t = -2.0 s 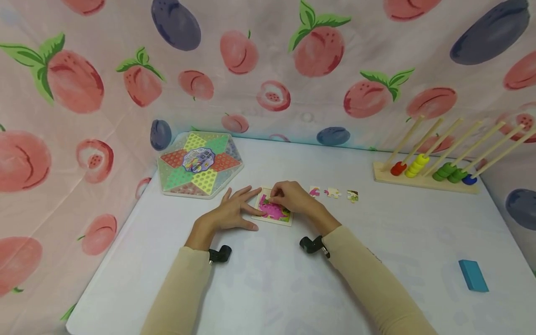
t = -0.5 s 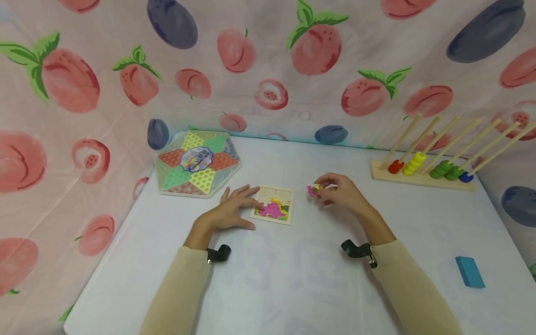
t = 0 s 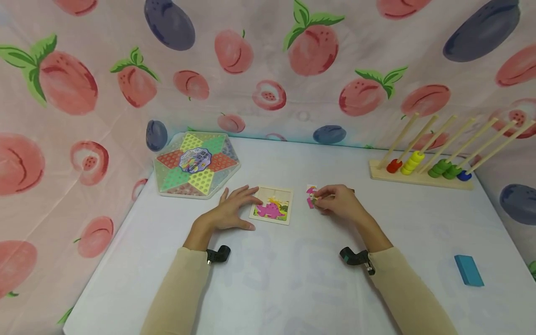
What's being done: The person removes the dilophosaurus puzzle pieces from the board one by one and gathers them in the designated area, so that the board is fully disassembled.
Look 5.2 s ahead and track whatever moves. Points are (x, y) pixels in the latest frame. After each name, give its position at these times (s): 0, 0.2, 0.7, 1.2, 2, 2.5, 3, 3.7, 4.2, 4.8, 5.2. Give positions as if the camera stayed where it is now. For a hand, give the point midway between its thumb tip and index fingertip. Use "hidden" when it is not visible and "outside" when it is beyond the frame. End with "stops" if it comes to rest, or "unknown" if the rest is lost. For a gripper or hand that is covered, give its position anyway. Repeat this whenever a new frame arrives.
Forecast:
left hand: (260, 216) (260, 216) (260, 210) (259, 208) (259, 204) (258, 210) (258, 211) unknown
right hand: (317, 201) (315, 203) (312, 204) (312, 205) (312, 208) (309, 200) (280, 201) (271, 203) stops

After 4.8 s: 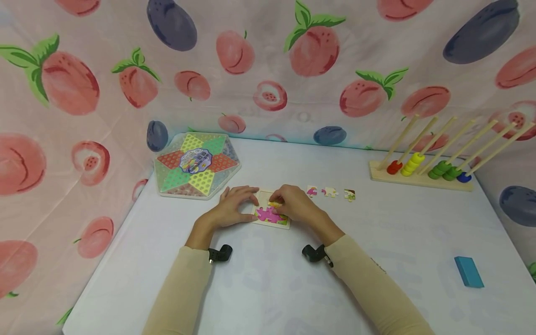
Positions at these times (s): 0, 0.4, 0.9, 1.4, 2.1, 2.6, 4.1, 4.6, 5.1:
pink and yellow puzzle piece: (274, 206) (274, 205) (274, 205) (275, 204) (291, 190) (323, 179) (330, 209) stops
right hand: (272, 207) (273, 207) (273, 207) (275, 203) (291, 186) (322, 177) (331, 206) stops

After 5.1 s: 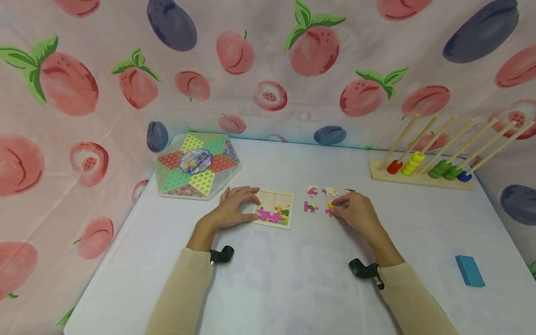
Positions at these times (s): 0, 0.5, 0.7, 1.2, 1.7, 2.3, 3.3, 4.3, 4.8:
right hand: (333, 208) (328, 198) (319, 191) (293, 196) (279, 211) stops

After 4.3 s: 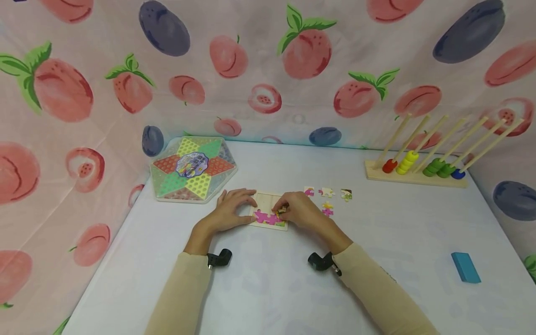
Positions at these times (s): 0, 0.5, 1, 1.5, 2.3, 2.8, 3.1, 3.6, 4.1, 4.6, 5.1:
yellow and dark green puzzle piece: (282, 209) (282, 207) (295, 194) (322, 187) (348, 204) (349, 210) stops
right hand: (276, 214) (276, 212) (294, 194) (323, 187) (352, 207) (350, 211) (351, 211) (349, 210) (349, 211) (349, 211) (338, 201)

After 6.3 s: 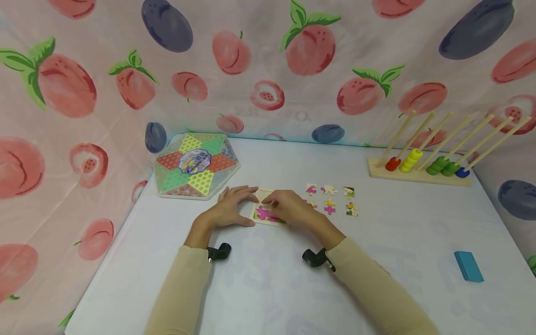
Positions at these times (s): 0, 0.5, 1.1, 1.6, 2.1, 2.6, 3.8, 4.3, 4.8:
pink and green corner puzzle piece: (260, 213) (260, 213) (260, 213) (261, 213) (261, 212) (261, 211) (299, 187) (316, 196) (312, 220)
right hand: (267, 208) (264, 211) (263, 211) (262, 211) (263, 209) (262, 209) (298, 186) (315, 199) (314, 220)

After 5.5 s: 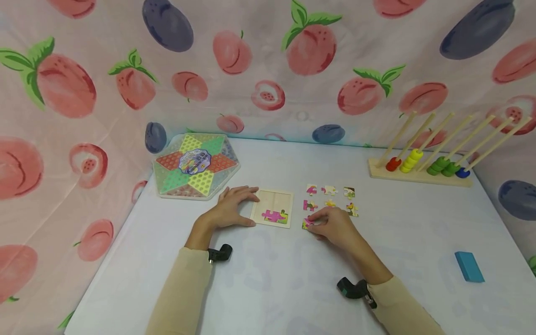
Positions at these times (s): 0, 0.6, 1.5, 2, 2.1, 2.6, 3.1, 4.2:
right hand: (309, 224) (309, 225) (309, 225) (289, 208) (284, 208) (271, 210) stops

